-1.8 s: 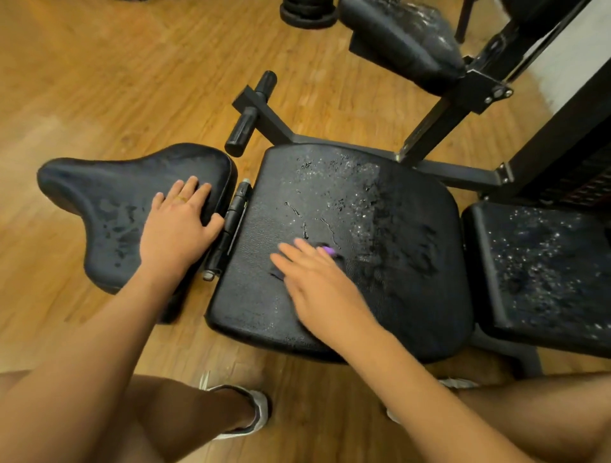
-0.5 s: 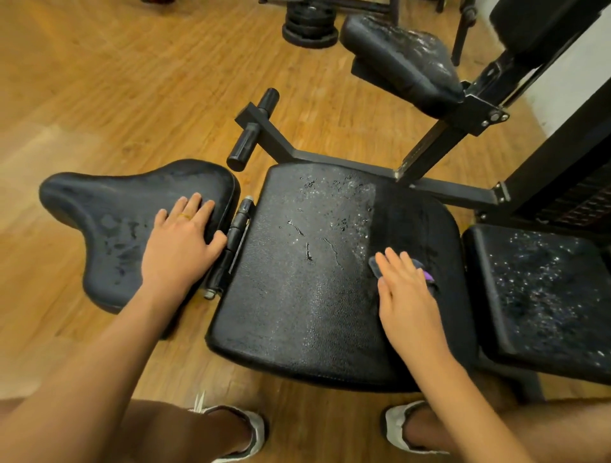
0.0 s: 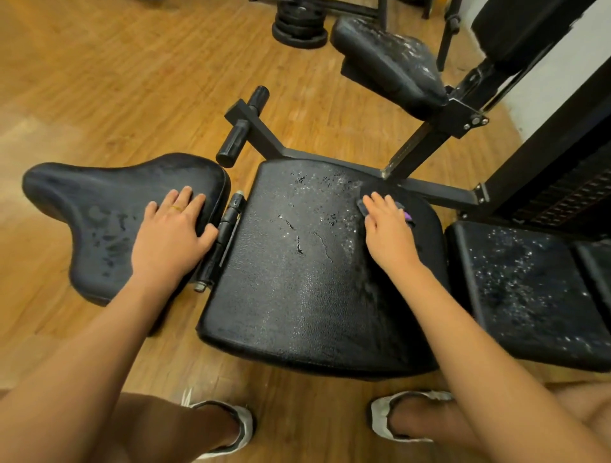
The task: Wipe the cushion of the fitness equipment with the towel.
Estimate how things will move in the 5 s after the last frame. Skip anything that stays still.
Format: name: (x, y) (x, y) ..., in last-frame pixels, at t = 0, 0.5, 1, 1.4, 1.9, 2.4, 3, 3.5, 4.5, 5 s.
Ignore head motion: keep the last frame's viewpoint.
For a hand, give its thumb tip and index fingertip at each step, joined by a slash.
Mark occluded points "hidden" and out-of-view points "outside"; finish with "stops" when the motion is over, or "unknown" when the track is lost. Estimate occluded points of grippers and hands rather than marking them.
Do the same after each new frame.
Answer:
small dark gray and purple towel: (384, 209) (379, 194) (377, 262) (375, 233) (374, 190) (373, 272) (363, 280) (362, 183) (351, 275) (346, 179)
right hand: (372, 216)/(369, 197) (369, 198)/(367, 184) (363, 272)/(355, 249) (363, 241)/(357, 221) (363, 193)/(359, 179) (356, 285)/(348, 262) (349, 295)/(336, 271) (350, 185)/(346, 170) (334, 291)/(325, 263) (335, 180)/(333, 164)

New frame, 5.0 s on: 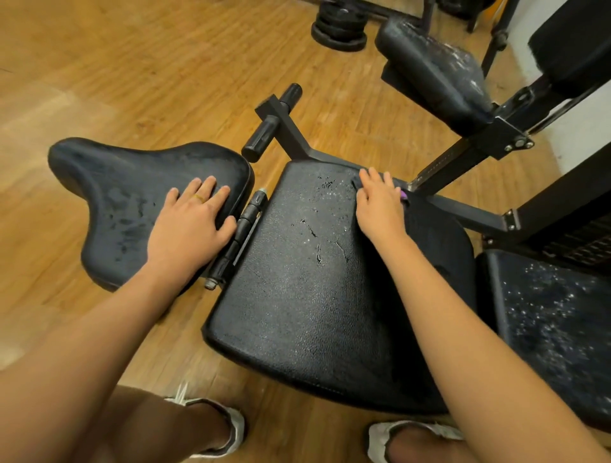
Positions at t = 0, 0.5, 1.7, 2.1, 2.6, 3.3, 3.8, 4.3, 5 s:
small dark gray and purple towel: (377, 189) (367, 247) (363, 262) (358, 191) (355, 194) (325, 244) (321, 251) (307, 234) (290, 245)
right hand: (365, 189)/(365, 172) (353, 252)/(346, 229) (345, 270)/(336, 243) (345, 191)/(344, 172) (342, 199)/(336, 180) (308, 252)/(294, 229) (301, 264)/(293, 236) (289, 240)/(279, 215) (276, 268)/(262, 248)

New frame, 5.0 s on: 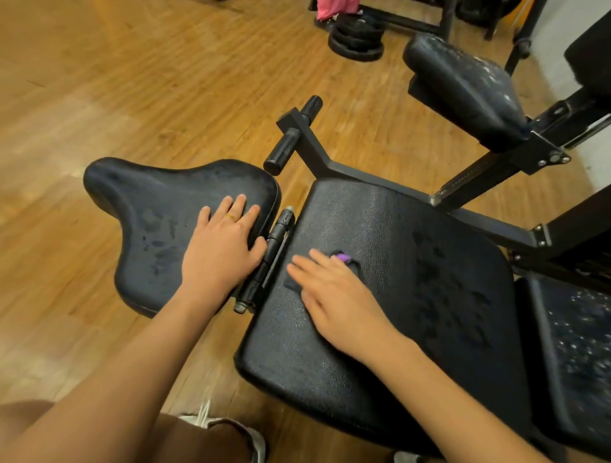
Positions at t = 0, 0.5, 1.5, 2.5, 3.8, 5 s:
small dark gray and purple towel: (323, 270) (326, 209) (446, 360) (531, 429) (490, 461) (467, 445)
left hand: (260, 238)/(250, 211) (260, 238)/(253, 209) (325, 311)/(320, 276) stops
right hand: (309, 294)/(293, 272) (303, 216)/(297, 205) (437, 381)/(417, 338) (533, 452)/(550, 421) outside/(508, 450) outside/(438, 461)

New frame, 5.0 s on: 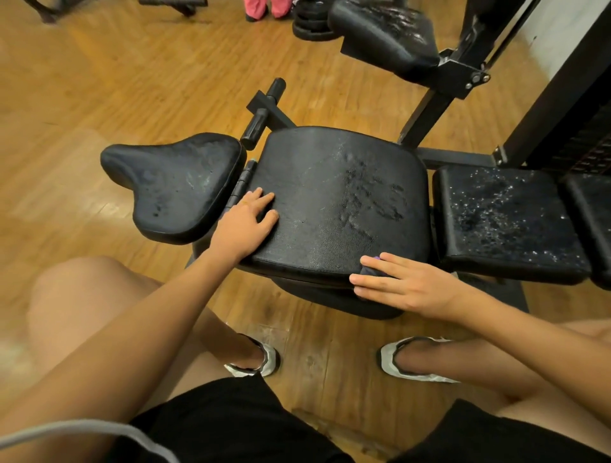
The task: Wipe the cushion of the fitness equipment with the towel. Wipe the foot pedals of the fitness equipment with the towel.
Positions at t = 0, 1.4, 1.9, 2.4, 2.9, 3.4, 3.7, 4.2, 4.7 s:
small dark gray and purple towel: (375, 268) (254, 258) (284, 262) (315, 265) (396, 235) (553, 186) (579, 169) (544, 174) (544, 172)
left hand: (276, 210)/(272, 190) (207, 211)/(199, 186) (206, 210)/(198, 185) (221, 211)/(210, 191) (323, 204)/(323, 181) (429, 191)/(424, 172) stops
right hand: (384, 286)/(357, 281) (266, 277)/(244, 265) (300, 279)/(270, 271) (335, 284)/(300, 277) (403, 252)/(383, 226) (563, 199)/(562, 177) (585, 166)/(585, 156) (553, 181)/(545, 162) (549, 180)/(546, 162)

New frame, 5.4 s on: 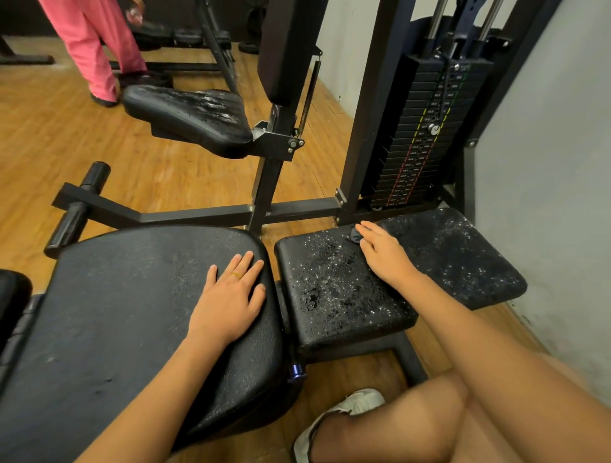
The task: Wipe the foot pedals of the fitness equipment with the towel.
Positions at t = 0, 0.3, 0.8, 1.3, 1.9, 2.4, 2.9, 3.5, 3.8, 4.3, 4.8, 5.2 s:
small dark gray and purple towel: (359, 235) (366, 233) (377, 261) (364, 240) (376, 259) (398, 304) (337, 323) (311, 327) (308, 329) (280, 304) (279, 307) (277, 299)
left hand: (262, 284)/(260, 259) (261, 284)/(260, 258) (262, 284)/(259, 261) (260, 285)/(258, 261) (255, 305)/(256, 277) (251, 311)/(252, 284) (251, 310)/(252, 285) (247, 305)/(247, 282) (210, 294)/(203, 271) stops
right hand: (361, 240)/(358, 226) (357, 229)/(358, 222) (378, 261)/(372, 250) (365, 242)/(360, 231) (377, 258)/(371, 248) (402, 309)/(393, 293) (325, 347)/(313, 326) (302, 347)/(290, 328) (302, 346)/(294, 322) (276, 319)/(270, 287) (277, 313)/(268, 288) (278, 307)/(269, 283)

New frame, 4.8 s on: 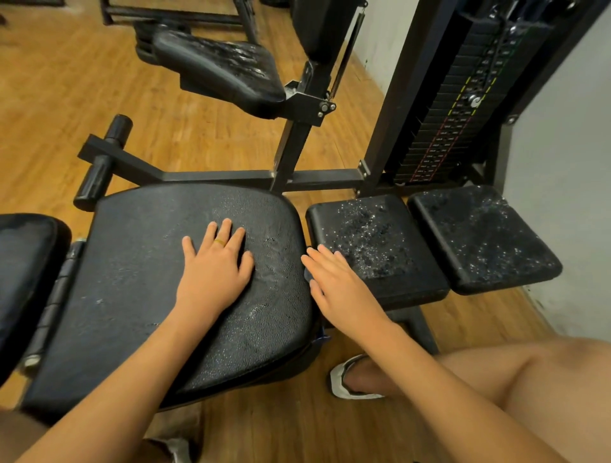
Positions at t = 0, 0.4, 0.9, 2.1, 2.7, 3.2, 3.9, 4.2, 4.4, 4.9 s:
small dark gray and purple towel: (314, 270) (312, 263) (315, 250) (327, 205) (336, 203) (383, 198) (395, 207) (404, 233) (407, 241) (409, 250)
right hand: (312, 276)/(304, 251) (313, 271)/(304, 247) (311, 254)/(302, 244) (331, 206)/(315, 202) (336, 203)/(322, 201) (391, 200)/(374, 193) (394, 209)/(388, 200) (405, 236)/(399, 224) (409, 242)/(402, 231) (410, 255)/(402, 240)

